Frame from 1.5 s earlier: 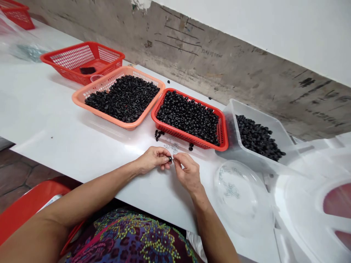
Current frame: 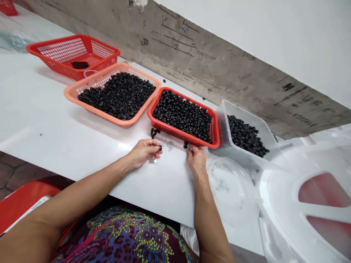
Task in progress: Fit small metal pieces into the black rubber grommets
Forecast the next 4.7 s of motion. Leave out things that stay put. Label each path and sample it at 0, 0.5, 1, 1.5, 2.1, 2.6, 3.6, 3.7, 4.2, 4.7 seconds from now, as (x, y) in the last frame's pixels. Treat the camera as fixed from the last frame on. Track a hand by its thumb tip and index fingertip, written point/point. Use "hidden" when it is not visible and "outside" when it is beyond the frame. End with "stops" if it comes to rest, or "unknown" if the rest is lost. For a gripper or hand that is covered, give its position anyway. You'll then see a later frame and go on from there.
black oval rubber grommet: (160, 148) (160, 148) (159, 148) (159, 146) (145, 131) (145, 131) (167, 155) stops
small black rubber cap: hidden hidden hidden hidden hidden (153, 133) (172, 156) (172, 156) (170, 157) (168, 158)
left hand: (161, 148)/(160, 146) (160, 148)/(160, 146) (161, 148)/(159, 146) (159, 146)/(158, 144) (144, 133)/(143, 129) (146, 132)/(145, 130) (167, 157)/(168, 153) (167, 157)/(168, 153) (166, 158)/(169, 154) (165, 159)/(169, 157)
right hand: (190, 152)/(189, 145) (189, 151)/(188, 149) (179, 152)/(174, 147) (182, 150)/(177, 143) (166, 146)/(163, 144) (155, 136)/(153, 133) (174, 158)/(172, 154) (173, 158)/(172, 154) (172, 159)/(170, 157) (172, 160)/(169, 160)

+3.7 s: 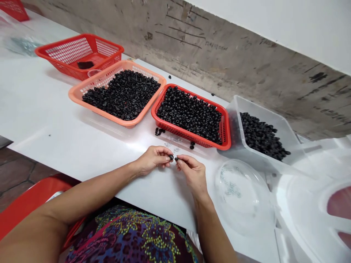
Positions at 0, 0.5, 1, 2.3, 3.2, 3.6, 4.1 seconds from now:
black oval rubber grommet: (171, 157) (170, 158) (170, 159) (170, 163) (168, 163) (167, 163) (172, 167)
small black rubber cap: (177, 159) (174, 159) (173, 160) (172, 164) (170, 164) (168, 163) (173, 167)
left hand: (172, 159)/(173, 155) (170, 161)/(173, 157) (169, 161)/(173, 160) (168, 164)/(171, 166) (167, 164)/(169, 165) (165, 165)/(169, 166) (170, 167)/(176, 169)
right hand: (178, 161)/(177, 156) (177, 161)/(174, 159) (177, 163)/(173, 162) (173, 164)/(174, 163) (173, 165)/(171, 167) (171, 165)/(170, 167) (174, 170)/(170, 162)

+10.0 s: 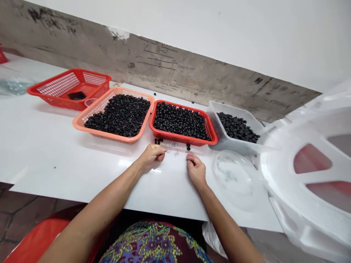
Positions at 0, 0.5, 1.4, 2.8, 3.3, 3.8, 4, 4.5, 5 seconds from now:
black oval rubber grommet: (188, 148) (188, 148) (181, 154) (169, 153) (169, 154) (171, 156) (171, 157) hidden hidden
tiny metal piece: hidden hidden hidden hidden (182, 152) (182, 153) (177, 156) (175, 159) hidden
left hand: (167, 149)/(158, 156) (158, 147)/(154, 148) (169, 151)/(171, 151) (172, 154)/(171, 151) (172, 156)/(173, 151) (172, 158)/(174, 153) (176, 160)/(176, 155) (176, 159)/(175, 160) (173, 160)/(175, 162)
right hand: (190, 160)/(186, 159) (187, 149)/(192, 147) (182, 157)/(178, 152) (181, 151)/(177, 151) (183, 151)/(181, 149) (184, 153)/(183, 151) (180, 157)/(178, 155) (179, 154)/(175, 160) (182, 156)/(182, 156)

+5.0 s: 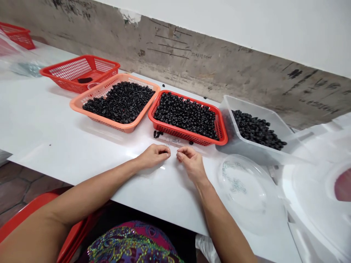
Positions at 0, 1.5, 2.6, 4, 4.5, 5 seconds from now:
black oval rubber grommet: hidden (165, 147) (171, 156) (160, 178) (167, 165) (170, 162)
small black rubber cap: hidden hidden hidden (155, 134) (174, 153) (173, 157)
left hand: (169, 156)/(171, 158) (165, 149)/(170, 145) (173, 161)/(174, 156) (157, 184)/(165, 178) (165, 168)/(170, 164) (170, 164)/(171, 161)
right hand: (179, 153)/(180, 152) (202, 152)/(200, 152) (177, 156)/(171, 154) (155, 137)/(156, 137) (174, 152)/(174, 154) (175, 156)/(173, 156)

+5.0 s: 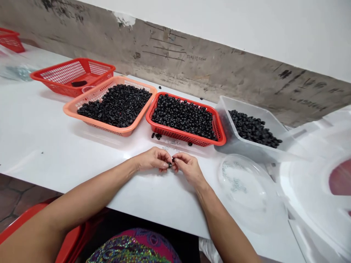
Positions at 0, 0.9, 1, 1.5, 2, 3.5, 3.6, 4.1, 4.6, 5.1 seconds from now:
small black rubber cap: (173, 159) (173, 161) (174, 161) (175, 160) (175, 160) (172, 165) (170, 164) (171, 163) (172, 167) (173, 163)
left hand: (170, 167)/(171, 163) (171, 165)/(172, 162) (171, 164)/(172, 161) (172, 160)/(172, 158) (172, 162)/(173, 160) (167, 166)/(170, 167) (166, 166)/(170, 167) (166, 165)/(171, 165) (170, 166)/(174, 165) (177, 168)/(179, 154)
right hand: (175, 159)/(173, 158) (175, 161)/(173, 160) (176, 161)/(174, 159) (177, 160)/(176, 159) (176, 161)/(177, 161) (172, 166)/(172, 167) (172, 166)/(170, 168) (172, 164)/(171, 163) (174, 167)/(170, 160) (174, 166)/(168, 159)

